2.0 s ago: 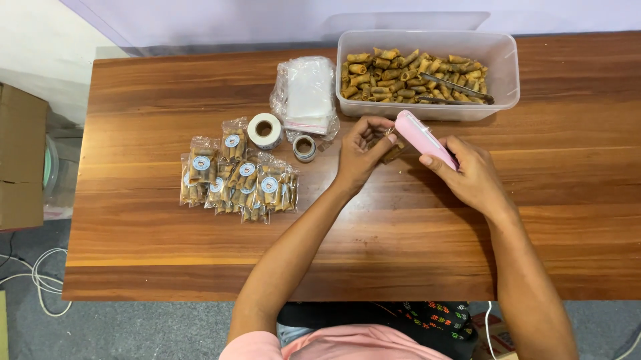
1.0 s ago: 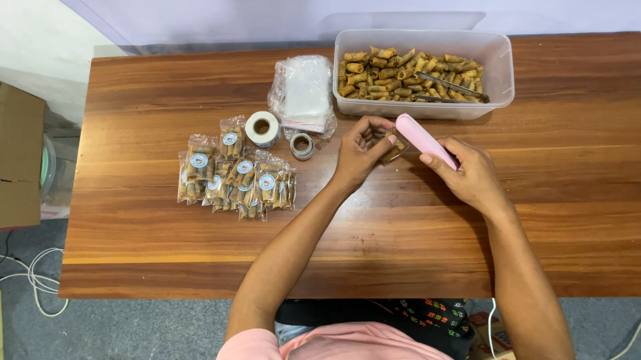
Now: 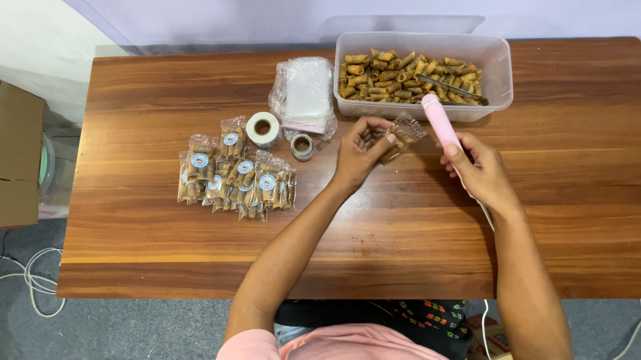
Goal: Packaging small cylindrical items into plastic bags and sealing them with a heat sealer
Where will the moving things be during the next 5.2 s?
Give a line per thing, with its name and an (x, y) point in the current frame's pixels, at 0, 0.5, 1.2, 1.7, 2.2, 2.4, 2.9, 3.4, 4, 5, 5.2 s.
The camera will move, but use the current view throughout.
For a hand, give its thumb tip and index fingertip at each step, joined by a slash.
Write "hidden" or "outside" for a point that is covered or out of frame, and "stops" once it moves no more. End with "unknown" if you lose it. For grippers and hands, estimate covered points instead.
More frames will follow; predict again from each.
pink heat sealer: (444, 132) (426, 144) (427, 145) (427, 146) (442, 136) (461, 131) (519, 129) (516, 150) (513, 159) (517, 169) (517, 169)
clear bag of snack rolls: (400, 138) (395, 147) (397, 151) (398, 152) (401, 143) (399, 143) (422, 139) (451, 128) (406, 145) (393, 172) (384, 176)
left hand: (395, 136)/(391, 122) (401, 141)/(393, 126) (402, 142)/(395, 128) (401, 142)/(395, 128) (399, 141)/(393, 114) (397, 140)/(396, 112) (399, 141)/(393, 126) (403, 142)/(398, 124) (399, 142)/(393, 125) (400, 176)/(393, 164) (401, 175)/(390, 166)
right hand: (445, 148)/(441, 140) (423, 160)/(428, 150) (424, 159)/(429, 154) (425, 158)/(429, 155) (435, 153)/(443, 141) (449, 147)/(464, 133) (501, 143)/(524, 134) (501, 160)/(532, 157) (508, 143)/(535, 144) (406, 168)/(409, 160) (407, 166)/(411, 159)

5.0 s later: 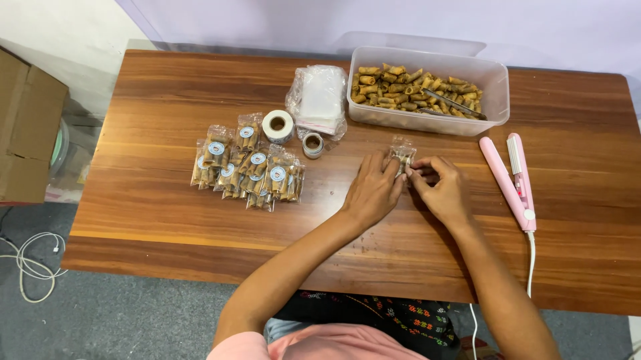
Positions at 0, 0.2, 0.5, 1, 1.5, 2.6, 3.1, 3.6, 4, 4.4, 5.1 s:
clear bag of snack rolls: (402, 158) (393, 163) (383, 164) (357, 160) (357, 160) (357, 160) (357, 160) (357, 160) (357, 160) (357, 160) (383, 155)
small sticker roll: (312, 145) (312, 145) (326, 145) (350, 145) (376, 146) (375, 151) (369, 139) (347, 140) (320, 136) (319, 138) (318, 142)
round blue label sticker: hidden hidden hidden hidden (378, 150) (374, 155) (383, 147) (365, 143) (352, 150) (365, 151) (399, 165)
left hand: (403, 177)/(397, 166) (404, 176)/(394, 168) (339, 139)/(334, 140) (331, 149)/(324, 144) (369, 145)/(360, 147) (370, 149)/(355, 146) (366, 143)/(353, 132) (346, 147)/(342, 120) (320, 148)/(324, 140) (321, 148)/(326, 135) (386, 178)/(385, 166)
right hand: (409, 173)/(412, 165) (410, 171)/(414, 165) (404, 166)/(406, 162) (354, 166)/(353, 161) (380, 154)/(388, 143) (377, 155)/(380, 150) (387, 148)/(393, 148) (380, 148)/(376, 145) (360, 151)/(356, 146) (376, 150)/(377, 146) (401, 162)/(405, 153)

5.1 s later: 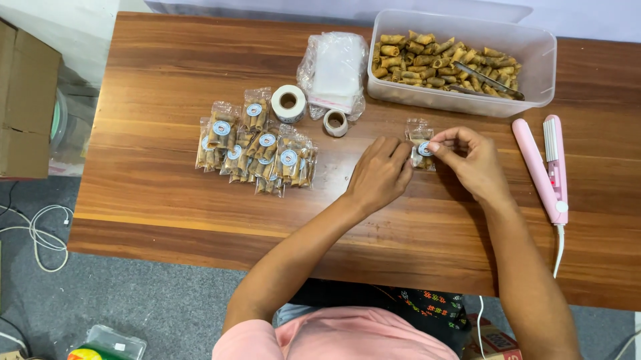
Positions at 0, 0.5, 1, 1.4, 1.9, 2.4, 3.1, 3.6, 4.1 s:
clear bag of snack rolls: (421, 146) (422, 146) (422, 146) (420, 146) (420, 144) (421, 145) (419, 138) (402, 128) (310, 146)
round blue label sticker: (425, 149) (422, 148) (420, 149) (419, 148) (420, 147) (421, 147) (420, 139) (404, 129) (316, 140)
left hand: (410, 163)/(409, 151) (411, 165)/(411, 153) (410, 165)/(410, 154) (409, 165)/(414, 160) (409, 163)/(416, 159) (406, 157)/(406, 154) (410, 150)/(402, 140) (397, 141)/(392, 115) (315, 170)/(295, 139)
right hand: (428, 146)/(432, 136) (426, 145)/(429, 137) (422, 150)/(426, 140) (423, 151)/(426, 139) (427, 142)/(437, 119) (436, 138)/(439, 128) (427, 136)/(436, 117) (408, 137)/(428, 125) (321, 156)/(326, 138)

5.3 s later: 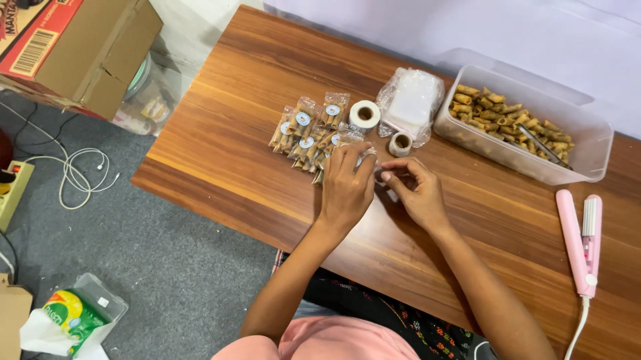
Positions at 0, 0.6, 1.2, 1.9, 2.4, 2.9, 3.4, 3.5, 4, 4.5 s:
small clear plastic bag: hidden hidden hidden (434, 126) (476, 163) (478, 164) (487, 171) (491, 174) (484, 180) (479, 176)
left hand: (369, 164)/(374, 158) (413, 118)/(414, 115) (417, 116)/(410, 125) (439, 113)/(430, 107) (481, 158)/(482, 165) (478, 175)/(476, 170) (476, 176)/(477, 171) (474, 177)/(475, 179) (471, 179)/(474, 182) (467, 178)/(472, 151)
right hand: (383, 175)/(384, 163) (421, 133)/(422, 117) (421, 135)/(417, 123) (440, 123)/(437, 117) (483, 182)/(482, 180) (476, 190)/(487, 182) (498, 186)/(519, 176) (495, 185)/(515, 175) (489, 188)/(499, 183) (495, 188)/(497, 188)

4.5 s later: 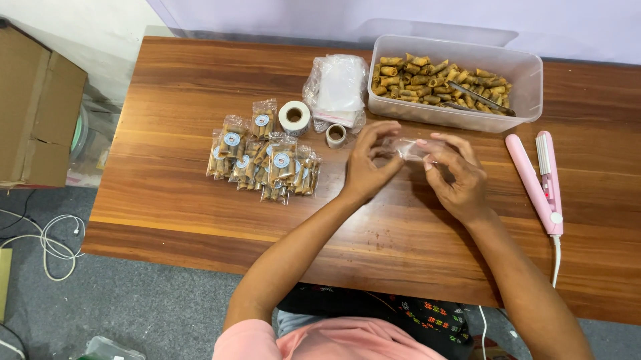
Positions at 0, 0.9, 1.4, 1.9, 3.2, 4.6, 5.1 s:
small clear plastic bag: (409, 150) (413, 160) (413, 161) (410, 159) (415, 151) (421, 131) (424, 133)
metal tongs: (480, 101) (480, 101) (480, 101) (480, 101) (480, 101) (463, 100) (487, 105)
left hand: (400, 154)/(396, 127) (415, 161)/(410, 141) (418, 166)/(415, 144) (413, 160)/(412, 149) (409, 151)/(405, 143) (424, 129)/(422, 123) (424, 132)/(423, 126)
right hand: (426, 159)/(428, 159) (423, 167)/(421, 166) (423, 171)/(419, 169) (421, 171)/(414, 166) (424, 163)/(425, 157) (471, 96)/(484, 117) (476, 97)/(482, 106)

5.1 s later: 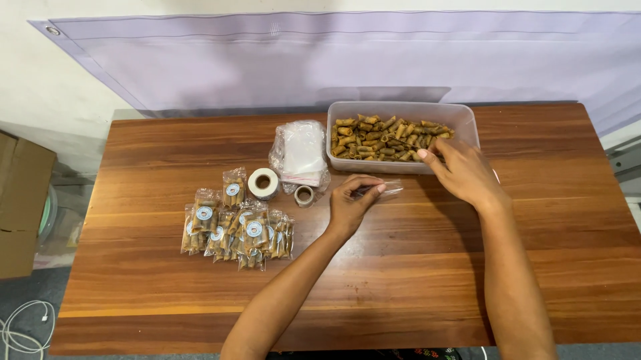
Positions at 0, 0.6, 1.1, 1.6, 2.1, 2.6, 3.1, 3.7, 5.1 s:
small clear plastic bag: (385, 189) (383, 185) (382, 185) (381, 186) (382, 188) (378, 182) (375, 178) (374, 187) (373, 180)
metal tongs: (437, 153) (427, 153) (417, 152) (424, 139) (413, 147) (417, 143) (453, 169) (421, 180) (409, 177)
fried snack roll: hidden hidden hidden hidden hidden (374, 140) (404, 177) (371, 193) (354, 191)
left hand: (384, 188)/(382, 182) (379, 183)/(378, 180) (380, 183)/(378, 181) (378, 184)/(376, 181) (379, 185)/(377, 181) (374, 182)/(370, 176) (373, 182)/(370, 176) (384, 194)/(368, 165) (365, 182)/(357, 153)
right hand: (423, 153)/(431, 158) (432, 162)/(429, 150) (421, 161)/(422, 147) (438, 149)/(443, 136) (409, 152)/(408, 143) (434, 144)/(436, 137) (472, 169)/(471, 158) (443, 179)/(440, 168) (431, 174)/(437, 164)

